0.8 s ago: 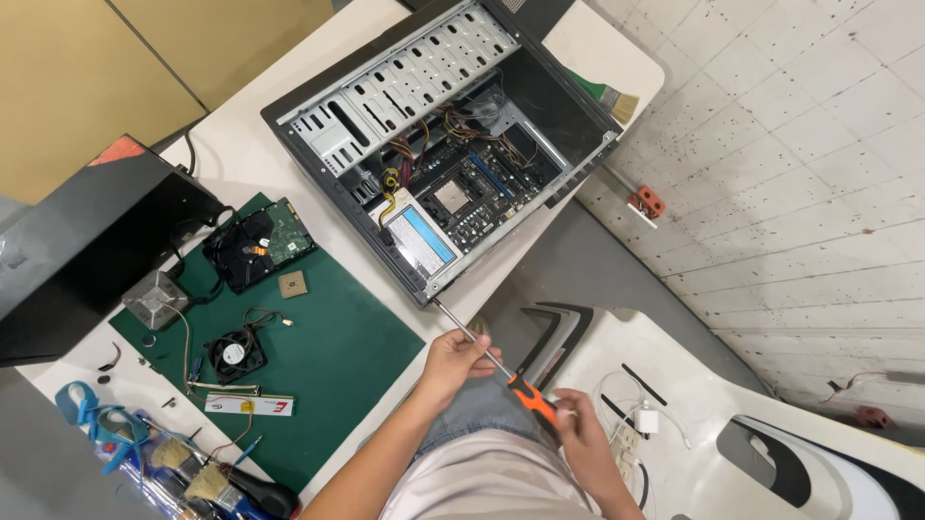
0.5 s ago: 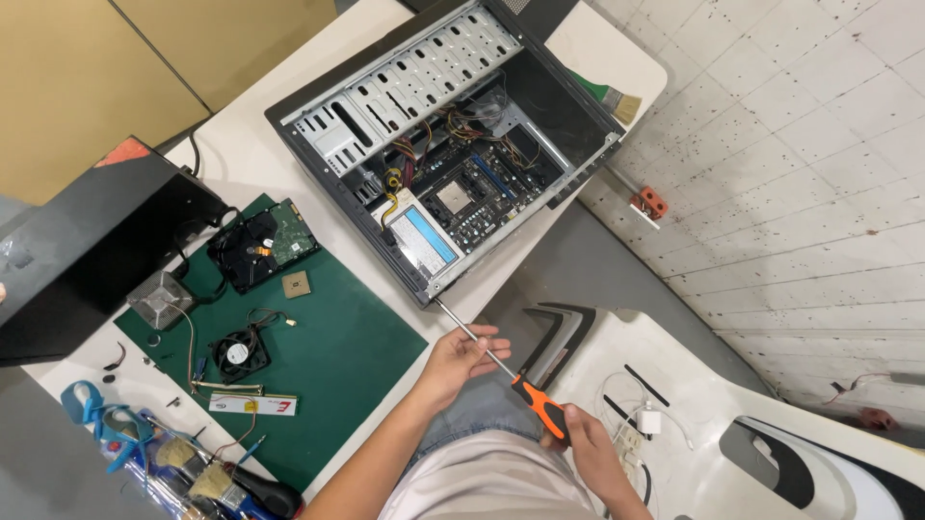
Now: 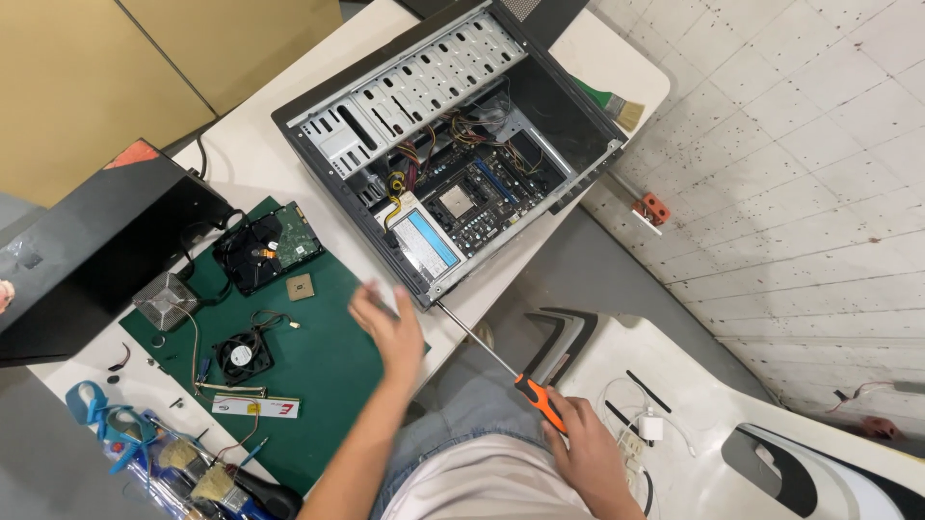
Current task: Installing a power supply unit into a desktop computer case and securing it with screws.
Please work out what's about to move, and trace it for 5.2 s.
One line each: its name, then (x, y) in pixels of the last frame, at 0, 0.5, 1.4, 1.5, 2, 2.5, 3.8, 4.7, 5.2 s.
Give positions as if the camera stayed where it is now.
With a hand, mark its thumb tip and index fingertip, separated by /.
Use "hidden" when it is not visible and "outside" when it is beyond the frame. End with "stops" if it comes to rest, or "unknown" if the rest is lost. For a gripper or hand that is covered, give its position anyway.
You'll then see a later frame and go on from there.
orange and black screwdriver: (516, 377) (510, 379) (414, 337) (401, 334) (378, 337) stops
small square CPU chip: (299, 287) (299, 287) (299, 287) (299, 287) (308, 292) (518, 213) (467, 219) (466, 192) (458, 209)
left hand: (398, 291)/(376, 284) (397, 229)/(342, 217) (308, 340)/(288, 331) (316, 319)/(290, 310) (319, 290)/(296, 296) (527, 226)/(509, 213) (473, 230)/(453, 219) (423, 235)/(400, 225) (425, 242)/(407, 231)
right hand: (546, 424)/(550, 388) (537, 411)/(528, 382) (417, 369)/(426, 350) (401, 374)/(413, 341) (459, 311)/(433, 315) (546, 210)/(510, 178) (467, 184)/(438, 167) (478, 206)/(455, 189) (473, 223)/(456, 207)

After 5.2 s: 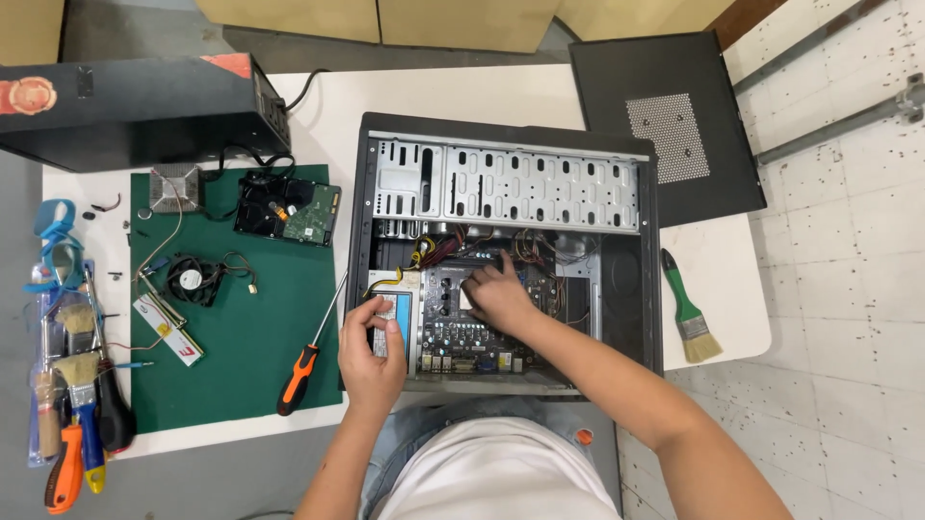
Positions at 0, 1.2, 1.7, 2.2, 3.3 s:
left hand: (389, 321)/(381, 300) (393, 316)/(383, 296) (396, 317)/(386, 297) (396, 318)/(390, 297) (232, 312)/(184, 290)
right hand: (473, 315)/(471, 289) (504, 307)/(494, 303) (513, 324)/(491, 319) (480, 313)/(475, 284) (454, 309)/(461, 284)

